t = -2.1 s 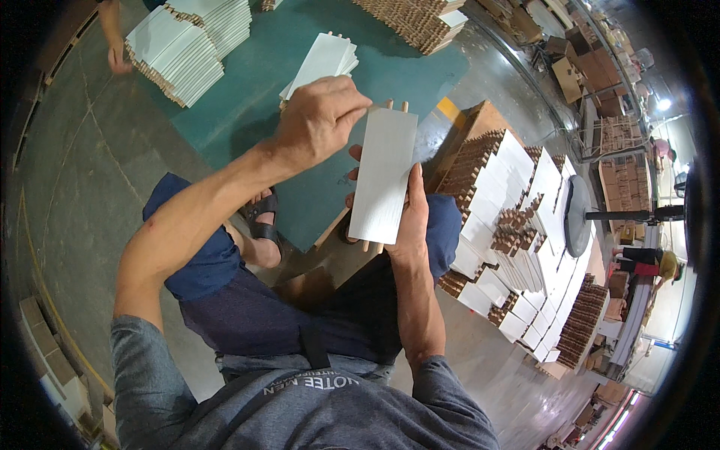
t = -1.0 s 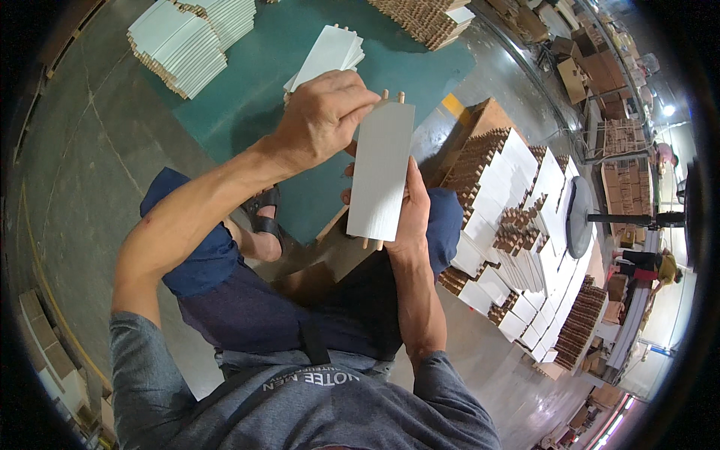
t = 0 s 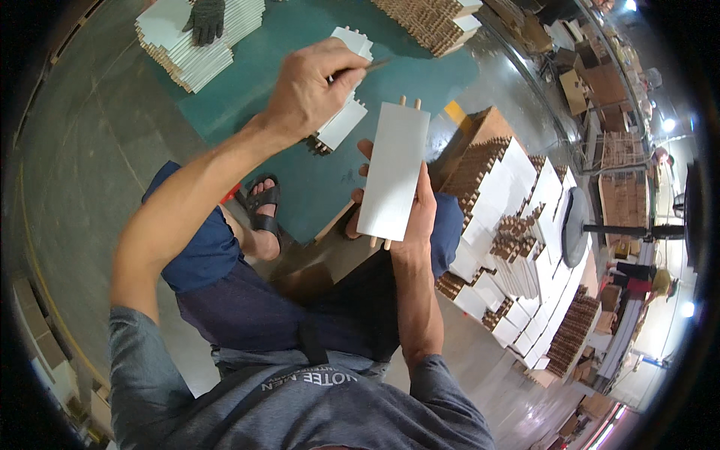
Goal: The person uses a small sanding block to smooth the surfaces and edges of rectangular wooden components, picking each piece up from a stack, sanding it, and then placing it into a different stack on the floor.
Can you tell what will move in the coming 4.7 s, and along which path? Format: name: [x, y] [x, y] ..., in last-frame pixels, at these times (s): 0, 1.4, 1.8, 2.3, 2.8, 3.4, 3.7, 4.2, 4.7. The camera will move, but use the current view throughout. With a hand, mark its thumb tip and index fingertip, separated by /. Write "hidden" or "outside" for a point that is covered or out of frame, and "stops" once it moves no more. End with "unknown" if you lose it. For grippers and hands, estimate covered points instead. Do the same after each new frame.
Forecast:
white wooden slat with dowels: [394, 172] [389, 162] [368, 157] [332, 140] [343, 121] stops
left hand: [359, 76]/[362, 69] [394, 229]/[411, 222] [427, 262]/[433, 248] [451, 221]/[442, 205] [438, 160]/[434, 153] [388, 188]/[383, 190] [383, 193]/[382, 191] [373, 180]/[367, 182] [375, 187]/[373, 185]
right hand: [421, 161]/[385, 137] [427, 160]/[392, 139] [417, 158]/[389, 152] [354, 130]/[358, 141] [410, 117]/[410, 124] [427, 147]/[428, 140] [404, 157]/[405, 145] [398, 160]/[400, 151] [397, 158]/[394, 152]

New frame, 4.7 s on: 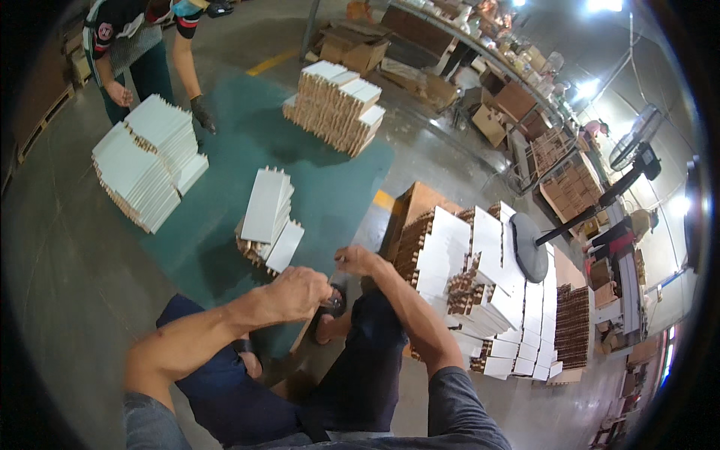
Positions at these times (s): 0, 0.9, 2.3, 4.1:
left hand: [320, 301]/[317, 300] [320, 287]/[318, 285] [315, 283]/[315, 280] [323, 287]/[323, 282]
right hand: [339, 265]/[336, 260] [348, 273]/[347, 271] [341, 268]/[339, 265] [443, 355]/[432, 361]

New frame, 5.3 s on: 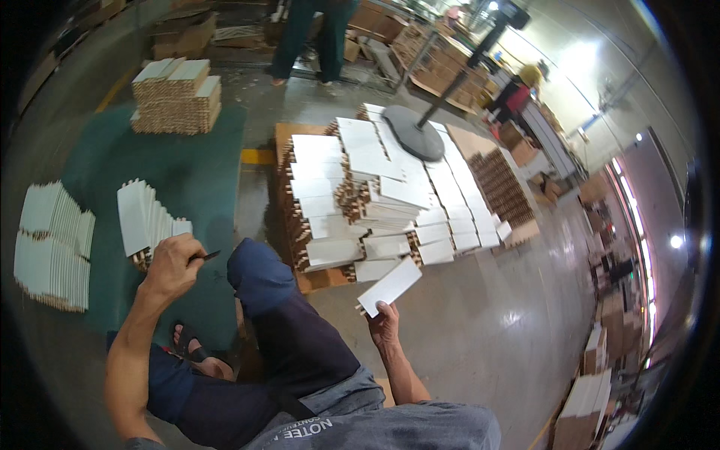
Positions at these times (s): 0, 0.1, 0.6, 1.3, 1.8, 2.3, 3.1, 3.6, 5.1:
thin metal scraper blade: [209, 256] [192, 251] [175, 197] [192, 199] [174, 186] [174, 187] [164, 197] [157, 203] [196, 230]
white wooden slat with dowels: [389, 286] [376, 277] [253, 213] [213, 232] [206, 235] [210, 234] [211, 225] [216, 244] [221, 248]
left hand: [195, 259]/[196, 255] [191, 258]/[192, 253] [164, 208]/[165, 202] [184, 212]/[185, 205] [175, 201]/[175, 196] [173, 203]/[175, 195] [237, 277]/[240, 269] [155, 219]/[155, 214] [192, 244]/[194, 237]
right hand: [379, 299]/[377, 286] [380, 289]/[377, 273] [269, 189]/[233, 192] [220, 210]/[196, 218] [213, 213]/[189, 224] [216, 209]/[190, 222] [217, 204]/[193, 214] [215, 212]/[194, 218] [222, 209]/[196, 212]

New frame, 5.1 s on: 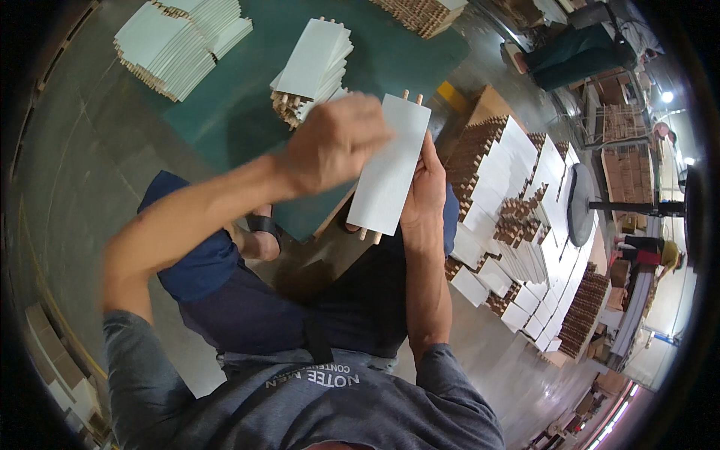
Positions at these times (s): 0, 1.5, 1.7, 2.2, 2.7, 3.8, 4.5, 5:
thin metal scraper blade: [396, 136] hidden [365, 63] outside outside outside hidden hidden
white wooden slat with dowels: [389, 165] [384, 159] [373, 173] [385, 160] [354, 134] [333, 115] stops
left hand: [377, 145]/[387, 141] [384, 175]/[389, 172] [362, 70]/[362, 63] outside outside outside [309, 0]/[316, 1] [351, 34]/[357, 24]
right hand: [425, 134]/[397, 113] [420, 131]/[387, 110] [413, 136]/[379, 119] [400, 114]/[377, 134] [363, 119]/[362, 111] [352, 82]/[347, 88] [410, 125]/[405, 117] [472, 284]/[461, 293]

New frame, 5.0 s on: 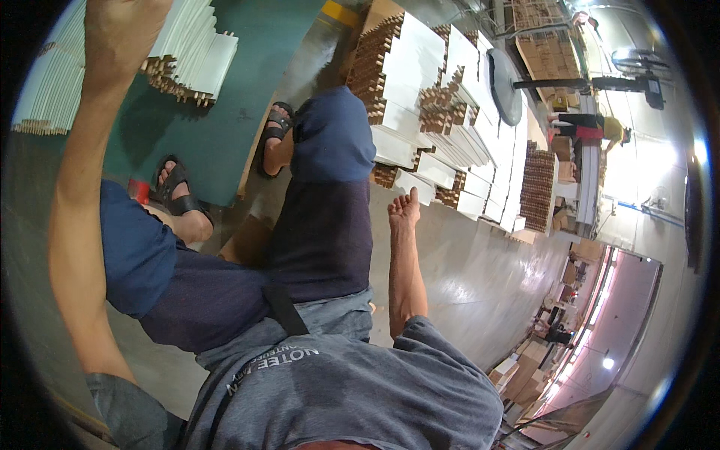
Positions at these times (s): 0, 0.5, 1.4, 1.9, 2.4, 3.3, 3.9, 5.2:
thin metal scraper blade: hidden outside outside outside outside [314, 89] hidden hidden
white wooden slat with dowels: [415, 187] [422, 192] [485, 229] outside [246, 25] [275, 8] [221, 42] [264, 35]
left hand: outside outside outside outside outside [283, 101]/[294, 93] [209, 4]/outside [245, 71]/[251, 60]
right hand: [414, 183]/[406, 195] [401, 181]/[399, 185] [434, 205]/[429, 177] [363, 16]/outside [288, 28]/[241, 34] [314, 17]/[266, 5] [275, 34]/[232, 38] [308, 20]/[265, 19]

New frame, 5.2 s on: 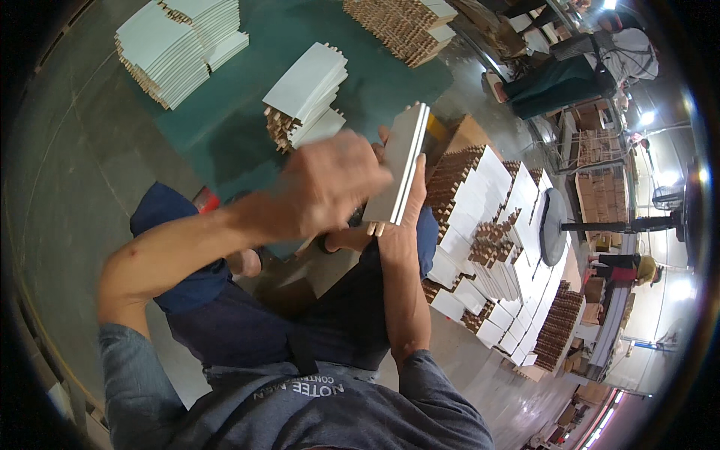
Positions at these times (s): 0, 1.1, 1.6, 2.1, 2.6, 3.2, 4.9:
thin metal scraper blade: hidden [376, 146] [375, 175] [366, 186] [364, 145] [368, 148] hidden
white wooden slat with dowels: [399, 165] [364, 177] [370, 174] [374, 173] [362, 175] stops
left hand: [377, 184]/[384, 179] [361, 140]/[362, 136] [359, 175]/[369, 172] [356, 187]/[355, 185] [350, 156]/[356, 141] [356, 155]/[367, 125] [361, 185]/[374, 170]
right hand: [424, 151]/[391, 133] [397, 154]/[367, 142] [406, 151]/[378, 129] [408, 147]/[378, 124] [396, 148]/[369, 135] [392, 149]/[366, 139] [392, 151]/[357, 137]

